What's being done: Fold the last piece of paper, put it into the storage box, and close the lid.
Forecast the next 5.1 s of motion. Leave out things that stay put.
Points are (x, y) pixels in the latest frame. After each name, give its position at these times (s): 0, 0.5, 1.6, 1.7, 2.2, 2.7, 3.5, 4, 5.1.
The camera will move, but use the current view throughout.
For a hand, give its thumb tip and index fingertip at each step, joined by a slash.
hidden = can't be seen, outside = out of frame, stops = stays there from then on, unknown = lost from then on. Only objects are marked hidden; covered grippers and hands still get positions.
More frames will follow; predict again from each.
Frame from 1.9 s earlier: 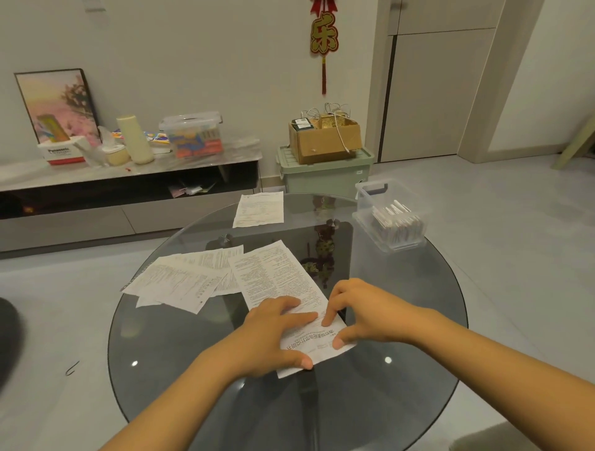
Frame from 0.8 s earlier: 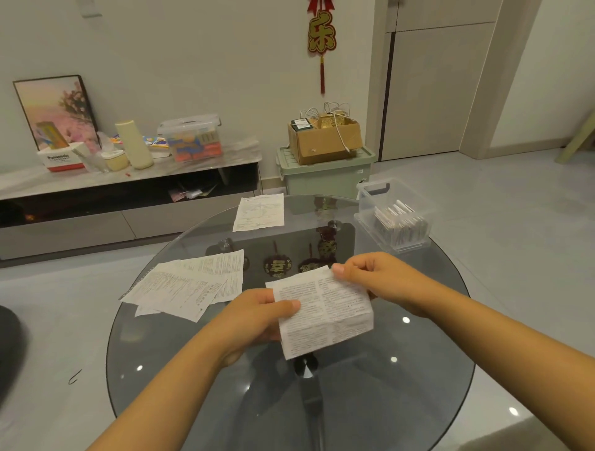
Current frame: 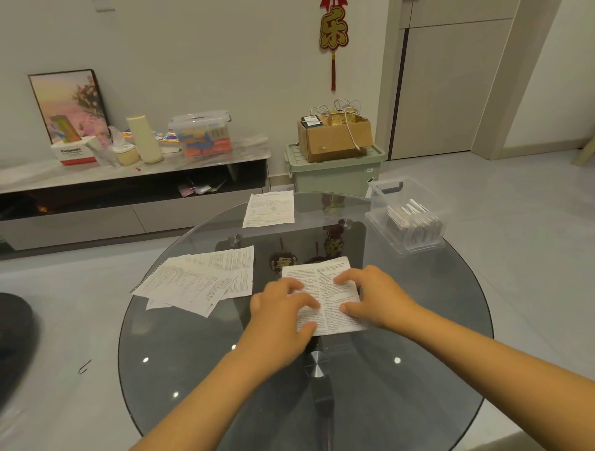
long printed leaflet: (324, 298) (319, 294) (334, 303) (335, 301) (338, 312) (340, 307) (334, 310) (338, 308) (328, 278)
left hand: (318, 315)/(318, 289) (314, 322)/(317, 311) (322, 297)/(312, 277) (321, 307)/(311, 266) (340, 327)/(336, 308) (352, 333)/(350, 328) (327, 317)/(330, 284) (340, 317)/(341, 302) (318, 270)/(329, 261)
right hand: (338, 302)/(334, 269) (333, 325)/(324, 313) (339, 289)/(346, 273) (345, 290)/(348, 269) (356, 313)/(348, 313) (353, 308)/(354, 323) (342, 312)/(342, 281) (332, 323)/(326, 301) (343, 272)/(332, 269)

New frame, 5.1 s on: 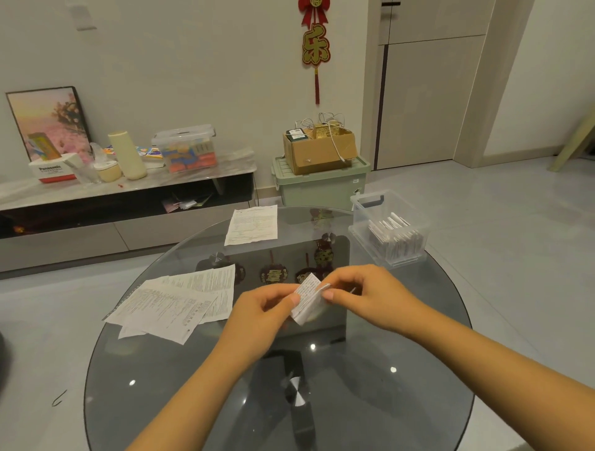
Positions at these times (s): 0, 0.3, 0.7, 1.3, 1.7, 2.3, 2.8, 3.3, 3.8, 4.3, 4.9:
long printed leaflet: (308, 299) (309, 291) (315, 275) (352, 220) (416, 191) (414, 204) (407, 218) (410, 225) hidden hidden hidden
left hand: (297, 291)/(307, 281) (307, 295)/(314, 278) (301, 268)/(314, 257) (337, 213)/(355, 211) (380, 186)/(396, 186) (405, 211)/(413, 226) (402, 215)/(406, 231) (403, 214)/(414, 224) (406, 214)/(414, 232) (385, 211)/(400, 213) (272, 268)/(279, 251)
right hand: (323, 292)/(312, 290) (319, 284)/(320, 272) (326, 269)/(326, 254) (372, 224)/(364, 221) (422, 203)/(418, 198) (424, 207)/(421, 204) (420, 211)/(417, 218) (415, 217)/(414, 223) (421, 212)/(414, 214) (416, 211)/(409, 210) (311, 257)/(306, 253)

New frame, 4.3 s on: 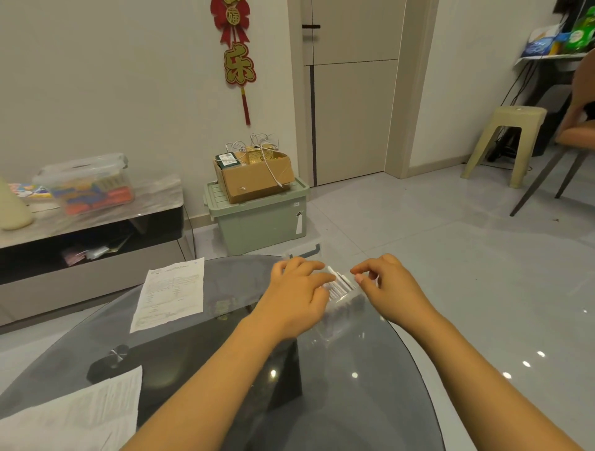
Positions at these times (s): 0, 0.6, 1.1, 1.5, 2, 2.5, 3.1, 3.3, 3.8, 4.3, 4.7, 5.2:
small printed leaflet: (51, 437) (51, 437) (104, 409) (187, 401) (229, 402) (241, 420) (230, 416) (234, 414) (228, 411) (221, 408) (219, 402) (221, 407)
wide printed leaflet with blue logo: (100, 405) (100, 405) (158, 382) (139, 428) stops
left hand: (323, 282)/(340, 273) (171, 409)/(186, 365) outside/(146, 416) outside/(215, 424) (200, 434)/(176, 392) outside/(221, 414) (203, 444)/(198, 393) (204, 440)/(203, 411) (190, 428)/(198, 403) (188, 426)/(188, 407) (187, 422)/(189, 404) (177, 418)/(194, 415)
right hand: (357, 270)/(350, 266) (230, 375)/(225, 363) (202, 426)/(194, 394) outside/(205, 433) (228, 396)/(221, 379) (239, 404)/(222, 404) (235, 429)/(242, 415) (237, 416)/(238, 401) (225, 426)/(217, 408) (203, 428)/(204, 410) (210, 412)/(208, 418) (221, 399)/(201, 417)

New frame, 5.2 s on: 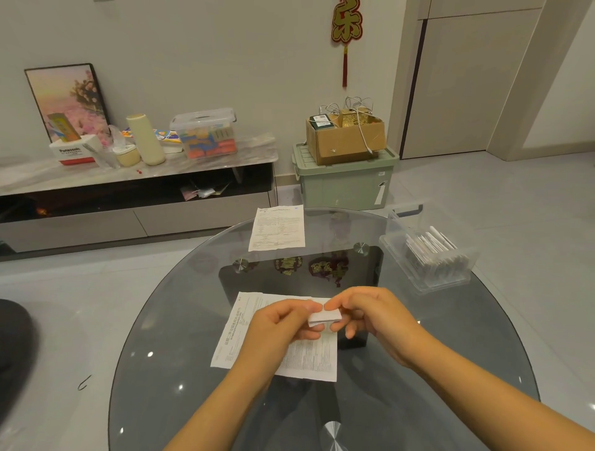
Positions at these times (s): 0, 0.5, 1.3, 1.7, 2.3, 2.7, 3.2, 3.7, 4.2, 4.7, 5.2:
small printed leaflet: (324, 317) (343, 311) (458, 219) (469, 223) (451, 242) hidden hidden hidden hidden hidden hidden
white printed slip: (278, 228) (278, 228) (278, 228) (278, 228) (278, 228) (278, 228) (278, 228) (278, 228) (278, 228) (297, 232) (318, 288)
left hand: (307, 306)/(320, 307) (334, 302)/(337, 298) (429, 212)/(439, 208) (460, 236)/(455, 248) (450, 237)/(436, 254) (451, 236)/(448, 255) (456, 236)/(455, 249) (438, 219)/(452, 225) (341, 242)/(348, 237) (304, 245)/(295, 236) (334, 305)/(328, 288)
right hand: (340, 302)/(325, 310) (345, 305)/(343, 306) (466, 221)/(465, 220) (476, 227)/(475, 228) (471, 237)/(465, 238) (471, 233)/(453, 242) (470, 231)/(454, 236) (461, 229)/(454, 222) (382, 244)/(373, 232) (358, 260)/(349, 248) (340, 304)/(338, 297)

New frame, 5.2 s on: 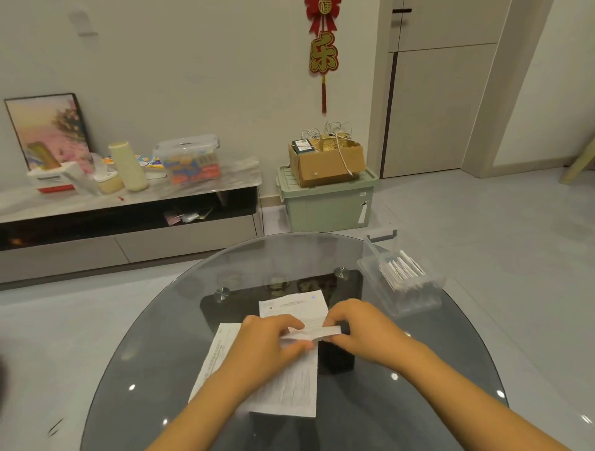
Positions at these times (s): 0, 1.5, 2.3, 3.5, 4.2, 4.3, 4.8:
white printed slip: (297, 316) (294, 345) (285, 350) (289, 350) (330, 318) (350, 306) (415, 242)
left hand: (313, 333)/(307, 316) (306, 364)/(296, 361) (290, 371)/(284, 337) (297, 350)/(293, 333) (320, 307)/(326, 307) (341, 299)/(345, 294) (407, 240)/(403, 230)
right hand: (319, 332)/(317, 324) (320, 324)/(307, 318) (288, 376)/(286, 351) (290, 346)/(283, 327) (336, 301)/(329, 301) (357, 293)/(350, 295) (425, 248)/(423, 251)

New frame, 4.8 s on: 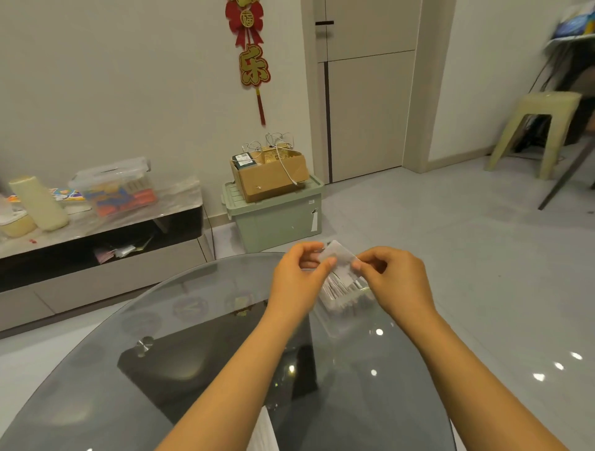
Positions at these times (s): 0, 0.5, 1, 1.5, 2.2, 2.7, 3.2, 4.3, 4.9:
white printed slip: (338, 259) (360, 256) (354, 266) (354, 274) hidden hidden hidden hidden hidden
wide printed leaflet with blue logo: (263, 434) (263, 434) (263, 434) (263, 434) (263, 434) outside (243, 395) (258, 385) (243, 387)
left hand: (333, 257)/(328, 247) (355, 278)/(363, 279) (353, 276)/(349, 290) (350, 275)/(357, 288) (290, 314)/(312, 297) outside/(268, 433) outside/(275, 419) (244, 425)/(235, 378) (248, 423)/(242, 443)
right hand: (353, 262)/(351, 266) (372, 259)/(371, 260) (372, 264)/(370, 268) (368, 264)/(365, 268) (313, 297)/(304, 285) (290, 412)/(272, 391) (290, 443)/(278, 415) (279, 397)/(270, 370) (278, 393)/(251, 383)

